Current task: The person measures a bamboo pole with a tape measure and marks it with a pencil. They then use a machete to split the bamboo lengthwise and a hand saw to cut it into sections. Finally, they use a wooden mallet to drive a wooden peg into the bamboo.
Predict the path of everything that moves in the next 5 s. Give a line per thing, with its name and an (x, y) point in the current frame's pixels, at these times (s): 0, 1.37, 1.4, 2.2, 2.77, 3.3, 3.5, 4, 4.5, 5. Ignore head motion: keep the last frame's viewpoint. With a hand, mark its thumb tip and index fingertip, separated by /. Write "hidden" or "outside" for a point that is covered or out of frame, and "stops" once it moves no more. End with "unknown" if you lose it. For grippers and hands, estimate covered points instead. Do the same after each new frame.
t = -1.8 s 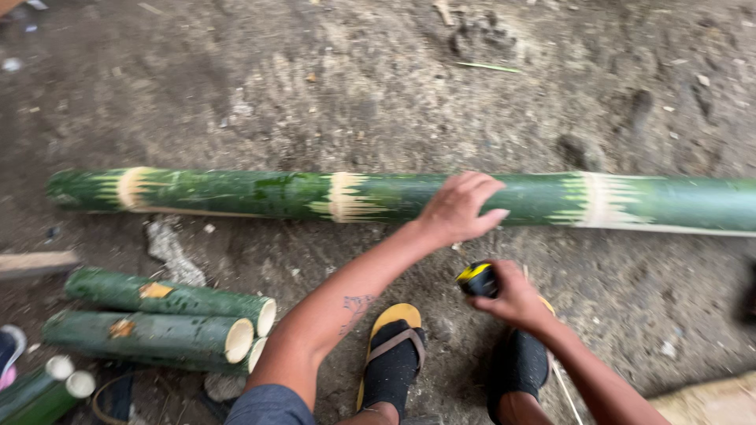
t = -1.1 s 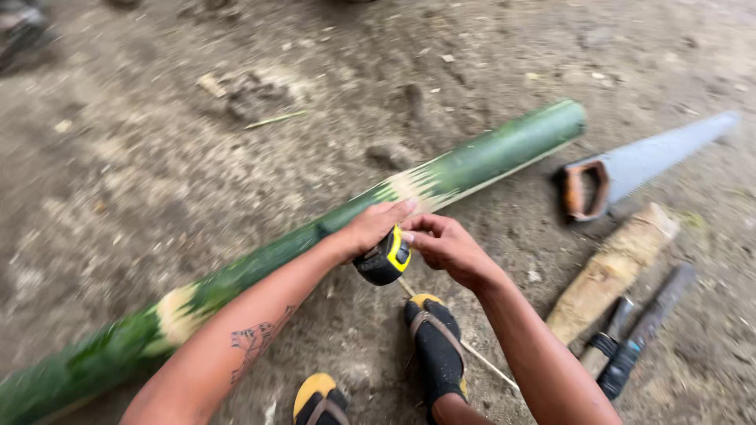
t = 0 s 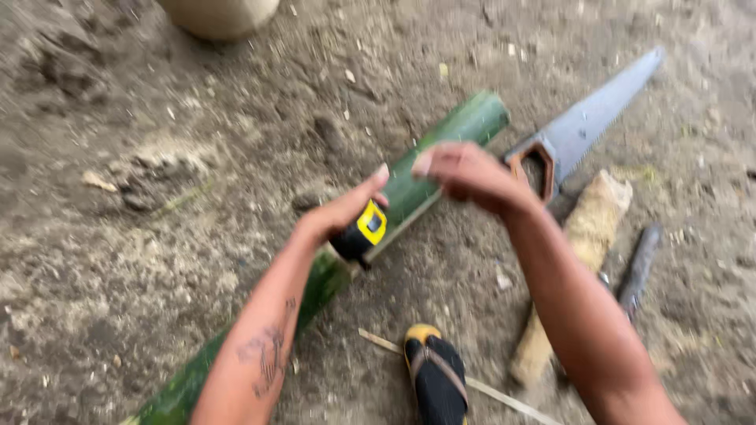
long green bamboo pole: (325, 274) (315, 232) (315, 230) (319, 233) (318, 245) (314, 250) (315, 253) (312, 258) (309, 265) (272, 261)
black and yellow tape measure: (359, 231) (343, 270) (343, 271) (359, 258) (358, 252) (353, 241) (352, 236) (351, 234) (341, 238) (244, 355)
short yellow pencil: hidden hidden hidden (434, 126) (421, 146) hidden hidden hidden (444, 122) (302, 248)
left hand: (385, 169)/(390, 206) (357, 224)/(351, 240) (357, 224)/(351, 241) (355, 206)/(342, 226) (350, 202)/(337, 220) (345, 193)/(335, 209) (342, 189)/(332, 205) (343, 186)/(332, 202) (349, 190)/(340, 210) (239, 302)/(263, 321)
right hand: (411, 159)/(410, 168) (490, 82)/(491, 83) (491, 81)/(491, 83) (421, 126)/(428, 121) (428, 146)/(435, 141) (427, 139)/(432, 136) (425, 138)/(428, 136) (427, 140)/(424, 139) (453, 112)/(459, 108) (251, 254)/(255, 247)

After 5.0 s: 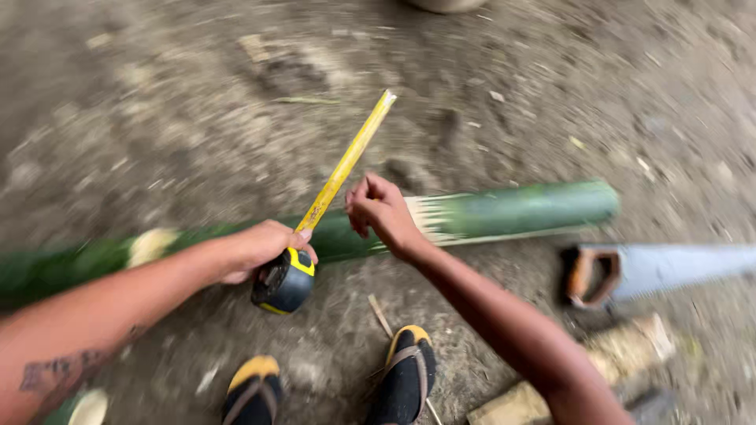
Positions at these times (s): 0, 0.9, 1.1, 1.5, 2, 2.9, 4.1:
long green bamboo pole: (325, 240) (325, 240) (325, 240) (325, 240) (325, 240) outside outside
black and yellow tape measure: (285, 281) outside outside outside (32, 266) (38, 271) (44, 284)
short yellow pencil: (391, 230) outside outside outside outside hidden hidden
left hand: (309, 237)/(314, 265) outside/(12, 277) outside outside (3, 275)/(23, 266) (12, 275)/(30, 265) (18, 287)/(31, 275)
right hand: (354, 208)/(360, 205) outside outside outside outside outside outside

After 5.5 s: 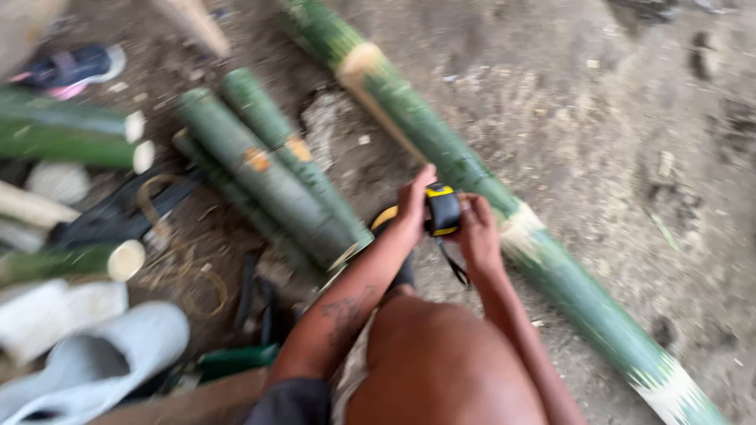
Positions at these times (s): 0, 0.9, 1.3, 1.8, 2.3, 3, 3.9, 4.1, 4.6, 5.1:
black and yellow tape measure: (441, 210) (400, 224) (406, 191) (416, 159) stops
short yellow pencil: hidden hidden hidden (366, 190) (280, 75) (316, 185) (220, 82) (217, 88) (207, 99) (251, 113)
grey-green bamboo section with orange scar: (262, 171) (270, 204) (301, 186) (269, 179) (165, 97) (172, 65) stops
green bamboo section with tan patch: (293, 153) (293, 153) (293, 153) (334, 173) (235, 80) (255, 33) stops
wet green bamboo section: (242, 203) (242, 203) (242, 203) (242, 203) (242, 203) (249, 125) (230, 19) (212, 25) (172, 10) (186, 26)
dark green bamboo section: (71, 114) (71, 114) (71, 114) (71, 114) (71, 114) (71, 114) hidden hidden (86, 54) (99, 68)
bright green bamboo section: (73, 146) (73, 146) (73, 146) (73, 146) (73, 146) (73, 146) hidden hidden (80, 99) (71, 111)
left hand: (429, 167)/(437, 178) (392, 296)/(372, 260) (353, 215)/(286, 225) (297, 202)/(253, 201) (178, 116)/(110, 102) (276, 165)/(257, 167) (155, 66)/(130, 10) (165, 91)/(150, 42) (136, 83)/(124, 68) (143, 105)/(121, 94)
right hand: (461, 199)/(453, 200) (402, 229)/(407, 240) (387, 194)/(412, 183) (352, 227)/(370, 186) (273, 106)/(277, 76) (296, 227)/(313, 178) (214, 95)/(210, 76) (212, 99)/(209, 81) (209, 107)/(205, 96) (238, 116)/(238, 115)

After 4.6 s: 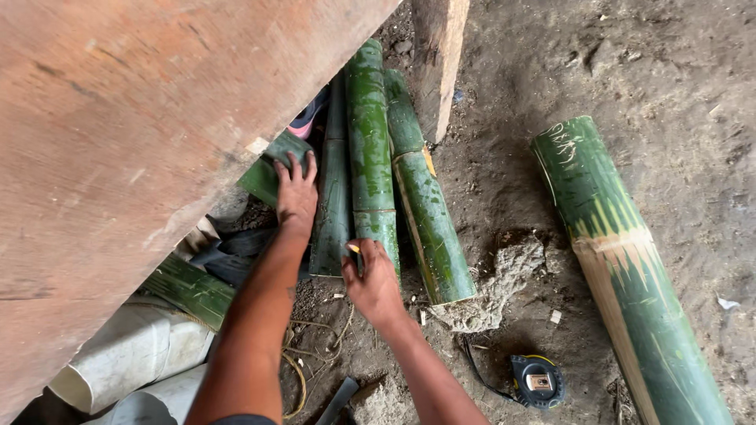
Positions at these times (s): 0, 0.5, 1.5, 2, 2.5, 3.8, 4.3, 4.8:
black and yellow tape measure: (537, 381) (537, 381) (537, 381) (537, 381) (537, 381) hidden outside outside
short yellow pencil: (353, 248) (384, 275) (346, 405) (345, 387) hidden outside outside outside
wet green bamboo section: (371, 165) (386, 276) stops
dark green bamboo section: (287, 150) (286, 177) (292, 354) stops
bright green bamboo section: (260, 181) (243, 206) (248, 384) stops
olive streaked bamboo section: (189, 292) (189, 292) (189, 292) (205, 313) outside outside outside outside
left hand: (307, 193)/(305, 177) (299, 226)/(289, 210) (241, 406)/(249, 387) (230, 356)/(218, 322) outside outside outside/(481, 413) outside
right hand: (352, 262)/(354, 248) (372, 280)/(372, 274) (328, 419)/(325, 412) (315, 397)/(319, 401) outside outside outside outside

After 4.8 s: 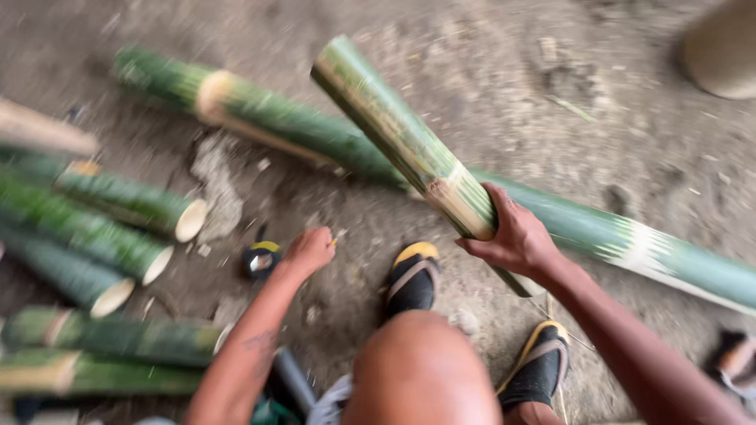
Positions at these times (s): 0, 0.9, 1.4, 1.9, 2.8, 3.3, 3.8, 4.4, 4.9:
long green bamboo pole: (484, 198) (484, 198) (484, 198) (476, 209) (352, 178) (334, 168) (345, 178) (356, 164) (356, 169)
short yellow pencil: (334, 240) (659, 339) (749, 401) (752, 360) outside (671, 305) (680, 299) (711, 267) (657, 238)
olive streaked bamboo section: (423, 165) (720, 356) (706, 365) (738, 291) (695, 235) (645, 260) (639, 256) (633, 264) (577, 249)
left hand: (331, 243)/(326, 239) (633, 331)/(629, 324) (648, 314)/(662, 269) (568, 265)/(618, 223) (403, 224)/(438, 187) (436, 242)/(457, 203) (440, 235)/(457, 209) (451, 217)/(463, 204) (539, 204)/(557, 195)
right hand: (457, 242)/(477, 179) (635, 366)/(699, 395) (689, 378)/(689, 390) (676, 312)/(729, 324) (646, 242)/(698, 244) (585, 263)/(612, 276) (579, 257)/(609, 259) (607, 251)/(647, 242) (583, 249)/(576, 222)

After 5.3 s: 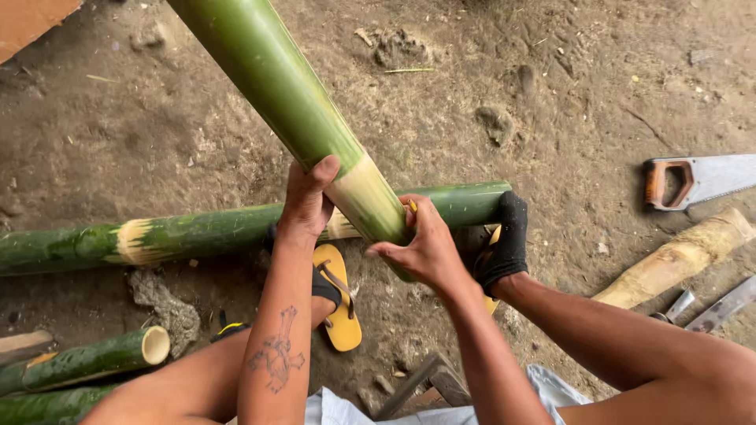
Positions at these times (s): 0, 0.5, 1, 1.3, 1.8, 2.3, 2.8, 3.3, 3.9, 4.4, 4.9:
short yellow pencil: (411, 207) (423, 214) hidden hidden hidden hidden hidden (441, 236) hidden hidden hidden
olive streaked bamboo section: (313, 130) (317, 114) (380, 106) (378, 126) (404, 131) (501, 200) (485, 197) (466, 110) (454, 155) (406, 145) (420, 123)
left hand: (335, 163)/(342, 144) (380, 183)/(362, 153) (427, 171)/(403, 136) (431, 175)/(419, 144) (430, 188)/(406, 142) (466, 207)/(432, 157) (438, 193)/(401, 148) (438, 187)/(400, 135) (445, 178)/(417, 142) (404, 174)/(398, 138) (432, 171)/(392, 113)
right hand: (376, 260)/(405, 212) (400, 252)/(414, 212) (449, 220)/(447, 217) (406, 232)/(422, 200) (412, 231)/(424, 209) (434, 233)/(443, 215) (454, 234)/(450, 229) (448, 230)/(442, 232) (374, 173)/(376, 177) (380, 198)/(376, 203) (368, 188)/(364, 192)

